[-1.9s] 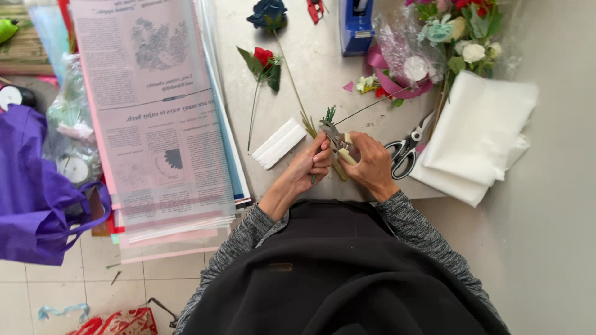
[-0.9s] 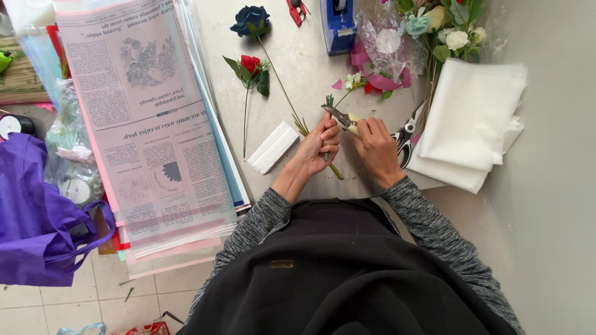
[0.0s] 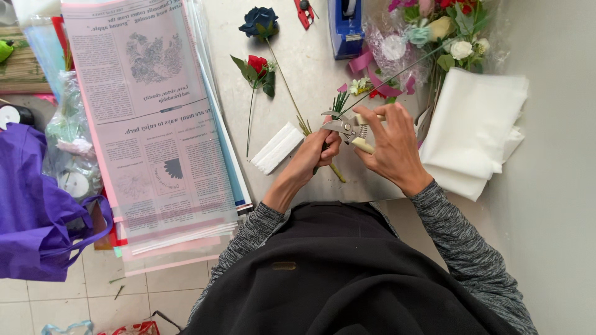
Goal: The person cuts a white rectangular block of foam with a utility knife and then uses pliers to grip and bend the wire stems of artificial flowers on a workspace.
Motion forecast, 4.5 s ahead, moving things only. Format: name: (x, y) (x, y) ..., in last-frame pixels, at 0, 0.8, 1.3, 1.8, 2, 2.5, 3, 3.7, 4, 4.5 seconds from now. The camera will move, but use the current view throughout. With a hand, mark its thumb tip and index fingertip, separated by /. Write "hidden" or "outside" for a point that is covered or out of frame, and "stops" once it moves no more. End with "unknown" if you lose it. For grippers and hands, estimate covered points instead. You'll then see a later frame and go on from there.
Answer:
cream-handled pliers: (352, 130) (336, 131) (334, 130) (342, 128) (364, 124) (373, 112) (372, 106) stops
dark green stem bundle: (332, 119) (320, 111) (318, 110) (306, 104) (272, 95) (245, 109) (312, 138) (325, 156) (349, 143) (360, 130)
olive green stem bundle: (306, 130) (306, 130) (306, 130) (306, 130) (306, 130) (306, 130) (306, 130) (306, 130) (306, 130) (311, 141)
thin green wire stem: (391, 79) (387, 78) (397, 76) (398, 48) (399, 36) stops
left hand: (333, 125)/(330, 144) (316, 124)/(324, 145) (314, 122)/(318, 143) (302, 114)/(310, 138) (270, 104)/(285, 127) (247, 126)/(262, 131) (312, 153)/(312, 164) (324, 164)/(324, 177) (309, 157)/(317, 147) (308, 164)/(307, 153)
right hand: (356, 149)/(356, 109) (326, 145)/(344, 127) (326, 146)/(340, 132) (333, 137)/(345, 143) (347, 135)/(350, 130) (359, 126)/(384, 105) (324, 144)/(319, 135) (338, 147)/(325, 152) (362, 114)/(360, 122) (316, 158)/(325, 141)

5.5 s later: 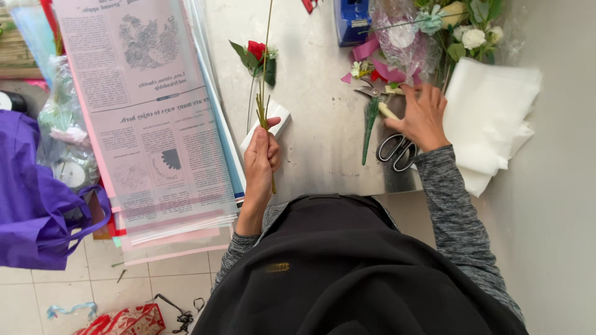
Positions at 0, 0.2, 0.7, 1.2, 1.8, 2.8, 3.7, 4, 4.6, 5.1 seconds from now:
cream-handled pliers: (384, 97) (392, 96) (333, 114) (328, 116) (328, 120) (306, 138) (298, 137) (293, 136) (298, 138) (300, 135)
blue artificial rose: hidden hidden hidden outside outside (489, 24) (488, 51) outside (504, 75) (476, 5)
olive green stem bundle: (264, 135) (258, 134) (278, 136) (288, 142) (286, 136) (282, 123) (275, 123) (270, 120) (276, 124) (277, 124)
left hand: (259, 134)/(279, 125) (251, 137)/(276, 132) (268, 143)/(297, 147) (279, 143)/(303, 158) (281, 144)/(296, 154) (278, 136)/(294, 143) (273, 134)/(284, 143) (269, 131)/(279, 142) (275, 133)/(286, 133) (275, 134)/(290, 127)
right hand: (384, 125)/(406, 92) (389, 126)/(412, 96) (330, 144)/(335, 107) (323, 145)/(322, 104) (329, 143)/(328, 108) (314, 153)/(311, 122) (303, 149)/(301, 128) (290, 149)/(297, 129) (288, 144)/(292, 133) (293, 144)/(300, 134)

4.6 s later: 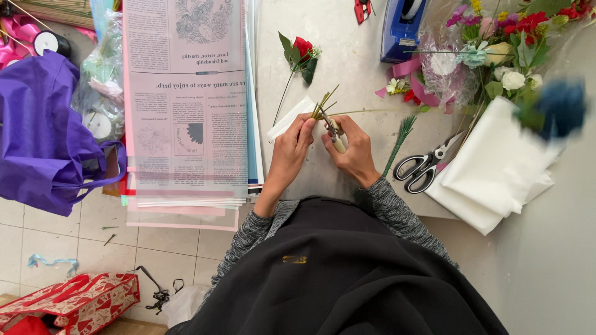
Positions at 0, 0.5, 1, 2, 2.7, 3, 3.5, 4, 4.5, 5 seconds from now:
cream-handled pliers: (333, 133) (335, 131) (329, 135) (317, 141) (311, 147) (321, 152) (340, 160) (345, 159) (415, 157) (438, 132)
blue artificial rose: (556, 109) (539, 39) (511, 53) (467, 45) (454, 51) (482, 70) (502, 96) (450, 79) stops
olive green stem bundle: (315, 115) (315, 116) (307, 122) (295, 128) (289, 135) (303, 138) (322, 144) (318, 144) (268, 136) (374, 134)
left hand: (312, 124)/(321, 126) (311, 125)/(325, 122) (301, 130)/(316, 127) (289, 136)/(304, 132) (284, 145)/(298, 142) (297, 147)/(310, 143) (315, 150)/(329, 149) (311, 149)/(326, 150) (265, 124)/(277, 110) (367, 152)/(368, 135)
right hand: (320, 137)/(326, 128) (324, 139)/(332, 132) (320, 144)/(329, 138) (308, 151)/(320, 145) (303, 161)/(314, 152) (314, 163)/(325, 156) (330, 169)/(341, 165) (332, 162)/(341, 168) (399, 161)/(418, 153) (423, 141)/(451, 128)

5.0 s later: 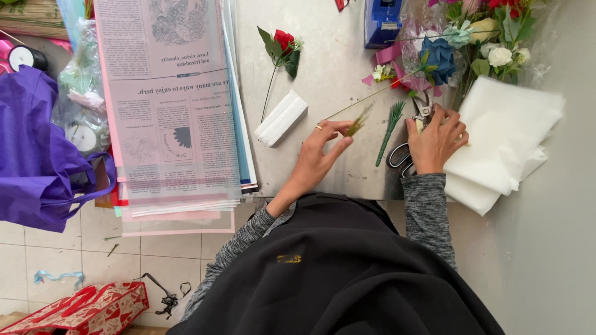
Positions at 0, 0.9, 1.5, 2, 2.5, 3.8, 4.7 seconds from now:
blue artificial rose: (436, 60) (436, 60) (436, 60) (435, 61) (391, 86) (370, 93) (342, 109)
olive green stem bundle: (357, 125) (468, 104) (448, 107) stops
white foam block: (281, 118) (281, 118) (283, 114) (280, 119) (270, 130) stops
left hand: (351, 143)/(352, 125) (276, 152)/(236, 122) (290, 136)/(267, 114) (288, 141)/(268, 119) (339, 138)/(309, 88) (375, 179)/(303, 66) (337, 118)/(339, 109)
right hand: (410, 127)/(437, 111) (465, 116)/(470, 110) (346, 105)/(345, 104) (358, 94)/(355, 92) (347, 112)/(355, 99) (361, 134)/(367, 135) (337, 139)/(337, 135)

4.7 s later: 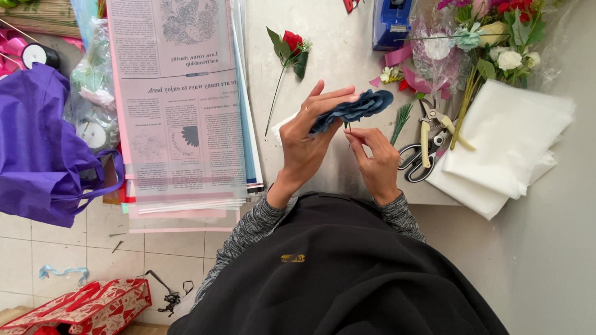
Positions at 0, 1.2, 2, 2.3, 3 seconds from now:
blue artificial rose: (353, 109) (343, 121) (328, 141) (326, 138) (307, 130)
left hand: (352, 116)/(354, 107) (345, 120)/(344, 116) (343, 148)/(341, 125) (338, 131)/(340, 122) (314, 126)/(313, 123)
right hand: (348, 139)/(347, 134) (346, 142)/(347, 139) (350, 145)/(349, 132) (347, 144)/(346, 132) (332, 148)/(329, 147)

